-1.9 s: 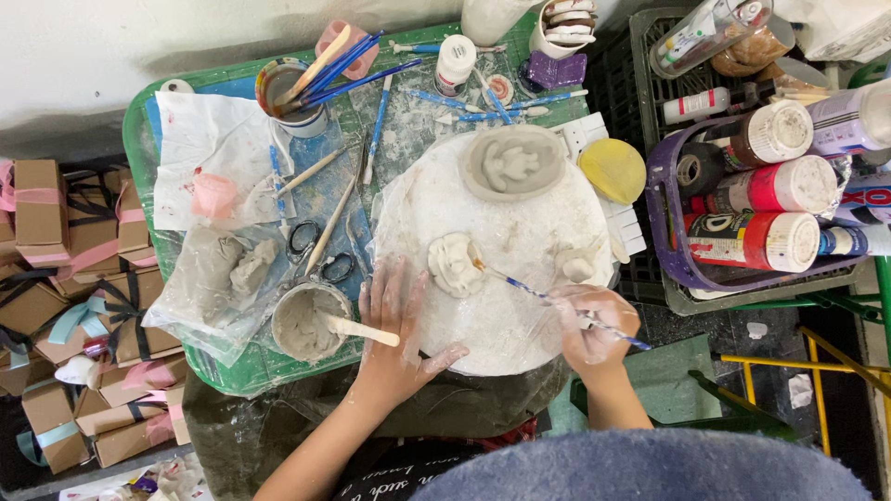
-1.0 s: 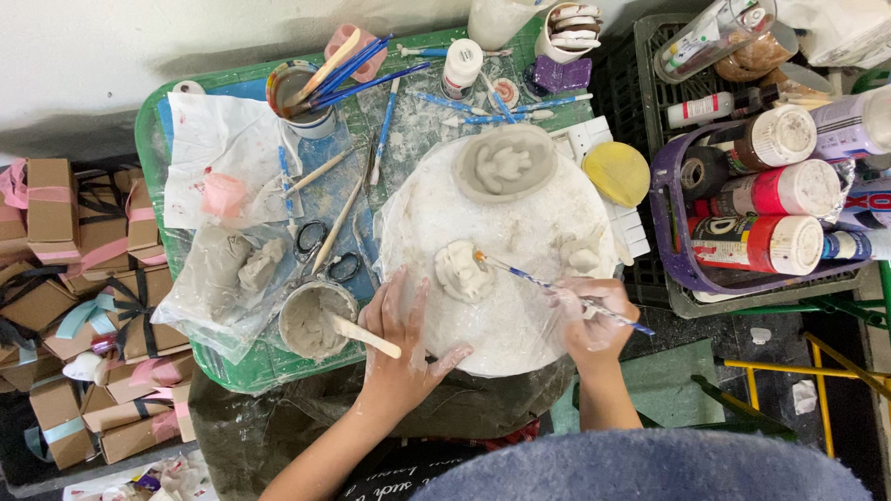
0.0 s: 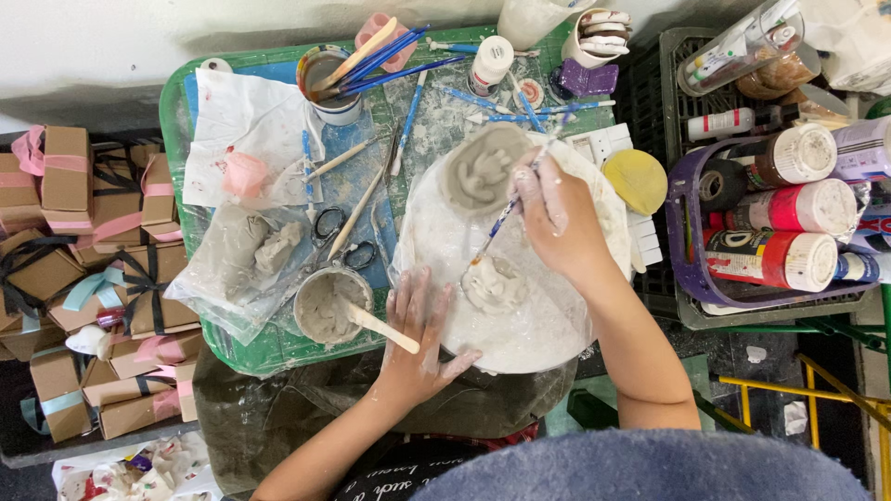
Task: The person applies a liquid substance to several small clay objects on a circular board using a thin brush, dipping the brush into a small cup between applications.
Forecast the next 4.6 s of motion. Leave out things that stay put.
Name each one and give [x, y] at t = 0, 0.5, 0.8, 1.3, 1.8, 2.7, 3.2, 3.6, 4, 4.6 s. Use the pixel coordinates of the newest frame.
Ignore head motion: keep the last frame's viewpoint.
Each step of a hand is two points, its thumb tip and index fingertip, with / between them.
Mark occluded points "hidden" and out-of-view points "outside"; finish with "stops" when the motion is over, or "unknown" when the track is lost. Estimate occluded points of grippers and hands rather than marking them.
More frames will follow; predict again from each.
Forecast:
thin blue paintbrush: [517, 196] [509, 193] [504, 193] [532, 192] [700, 116] outside outside [618, 342] [558, 363] [572, 359]
left hand: [480, 354]/[446, 286] [481, 354]/[444, 285] [481, 354]/[445, 285] [480, 354]/[443, 286] [479, 347]/[444, 286] [474, 332]/[450, 279] [473, 341]/[451, 283] [479, 337]/[448, 283] stops
right hand: [521, 172]/[516, 185] [506, 173]/[503, 185] [502, 177]/[498, 185] [529, 180]/[522, 194] [684, 110]/[698, 112] outside [762, 13]/outside [630, 337]/[628, 336] [545, 347]/[552, 348] [559, 350]/[565, 350]

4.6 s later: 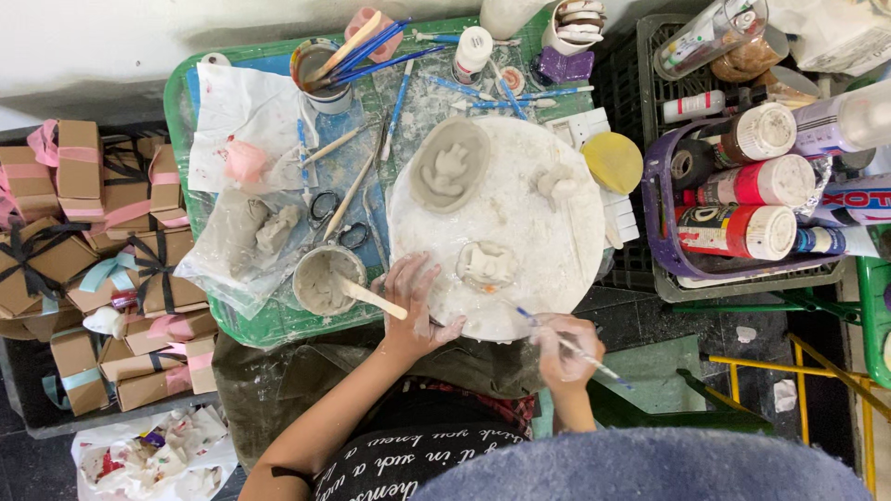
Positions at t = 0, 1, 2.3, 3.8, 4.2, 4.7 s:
thin blue paintbrush: [557, 335] [551, 338] [565, 336] outside [613, 252] [605, 276]
right hand: [544, 327]/[550, 326] [540, 328]/[542, 324] [550, 324]/[552, 319] outside [638, 242]/[626, 245] [611, 272]/[604, 267]

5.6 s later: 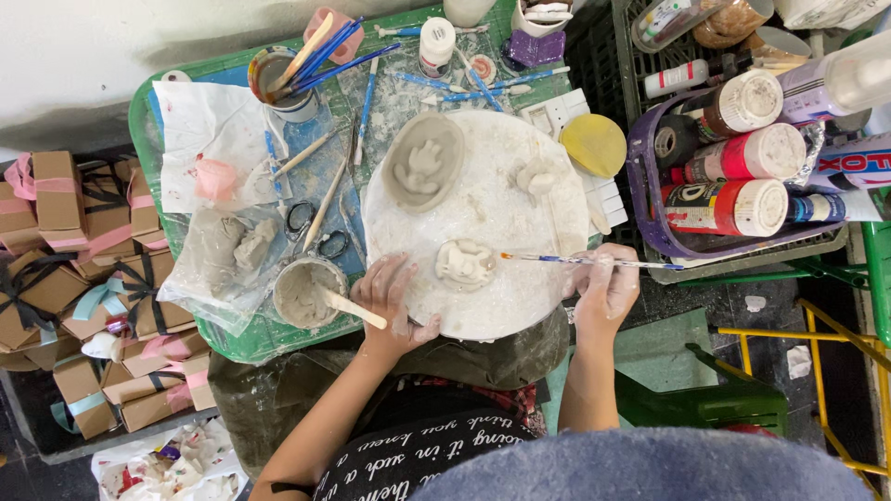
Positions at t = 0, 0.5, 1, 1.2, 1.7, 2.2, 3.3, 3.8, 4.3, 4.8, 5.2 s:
thin blue paintbrush: [592, 262] [572, 261] [591, 255] [563, 262] [585, 261] [571, 264] [555, 215] [532, 213] [569, 222] [546, 237] [558, 242]
right hand: [595, 256]/[586, 254] [587, 254]/[581, 251] [594, 250]/[587, 249] [581, 254]/[576, 254] [594, 255]/[586, 254] [579, 260]/[573, 257] [555, 208]/[547, 212] [537, 200]/[528, 205] [570, 215]/[575, 214] [542, 225]/[543, 230] [557, 225]/[555, 234]

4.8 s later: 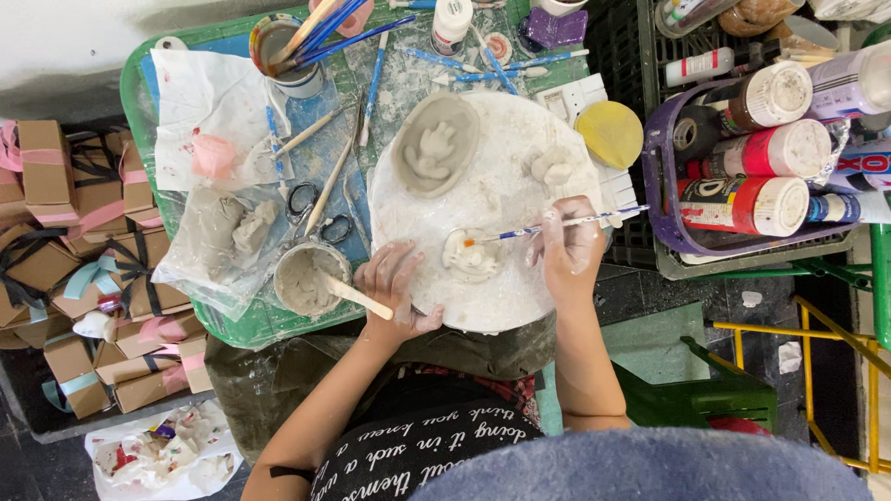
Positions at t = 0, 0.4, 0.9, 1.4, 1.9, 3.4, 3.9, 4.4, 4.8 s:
thin blue paintbrush: [557, 225] [569, 231] [577, 228] [575, 228] [557, 219] [588, 253] [602, 254] [593, 301] [576, 299]
left hand: [446, 302]/[418, 256] [445, 301]/[418, 256] [445, 301]/[417, 256] [446, 301]/[417, 256] [446, 301]/[419, 256] [444, 302]/[417, 255] [445, 303]/[418, 255] [454, 308]/[430, 260] [451, 303]/[436, 265]
right hand: [553, 213]/[554, 218] [570, 213]/[567, 222] [570, 212]/[566, 219] [571, 212]/[567, 220] [553, 203]/[551, 214] [595, 238]/[593, 239] [592, 242]/[585, 244] [597, 280]/[585, 284] [566, 288]/[560, 288]

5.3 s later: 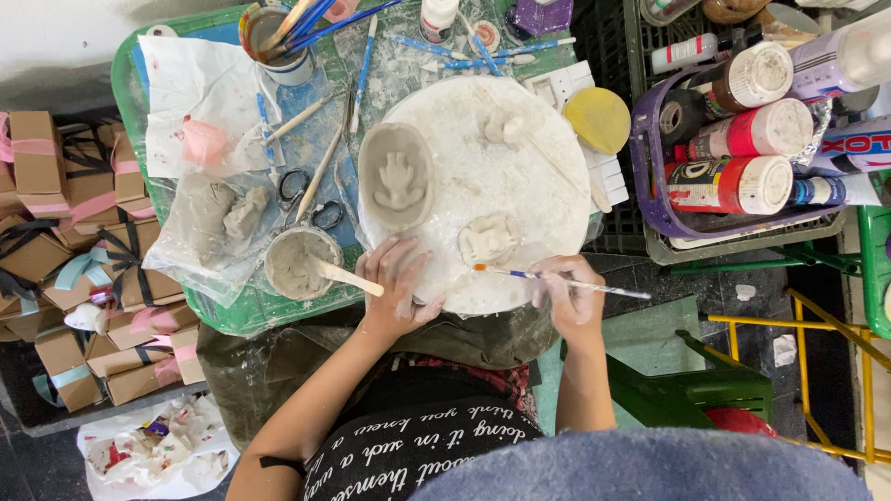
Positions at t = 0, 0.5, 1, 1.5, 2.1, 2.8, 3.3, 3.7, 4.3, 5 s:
thin blue paintbrush: [561, 281] [543, 314] [593, 301] [586, 287] [597, 287] outside [624, 208] [586, 263] [582, 250] [575, 265]
right hand: [563, 268]/[553, 270] [536, 301]/[534, 298] [583, 286]/[569, 289] [587, 279]/[574, 278] [596, 278]/[583, 273] outside [641, 172]/[633, 181] [597, 262]/[589, 262] [592, 244]/[583, 244] [562, 259]/[559, 258]

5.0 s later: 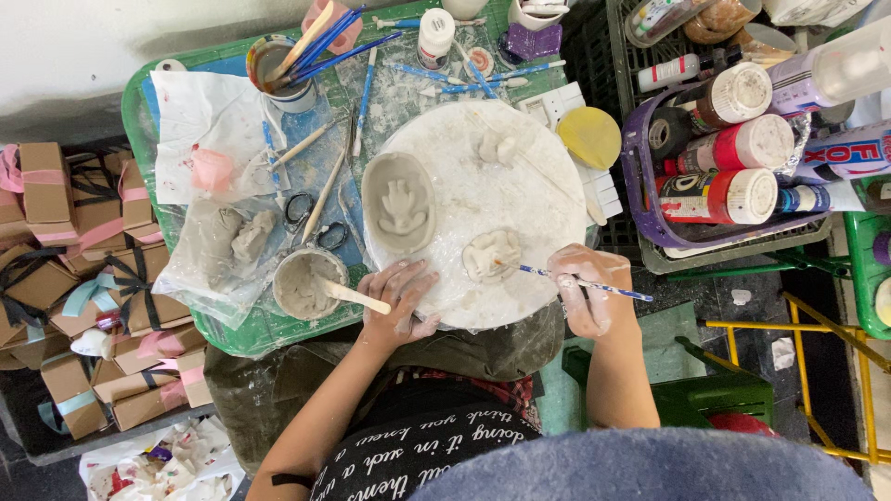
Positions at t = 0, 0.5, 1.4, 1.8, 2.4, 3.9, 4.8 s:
thin blue paintbrush: [574, 280] [583, 276] [577, 302] [592, 297] [577, 304] [583, 324] [566, 313]
left hand: [443, 312]/[434, 277] [444, 312]/[435, 278] [443, 312]/[435, 278] [442, 312]/[435, 279] [441, 312]/[434, 278] [450, 333]/[442, 290] [474, 366]/[483, 334]
right hand: [560, 274]/[557, 273] [577, 267]/[571, 267] [587, 292]/[579, 293] [602, 294]/[589, 291] [595, 297]/[585, 296] [585, 318]/[576, 316] [571, 312]/[562, 302]

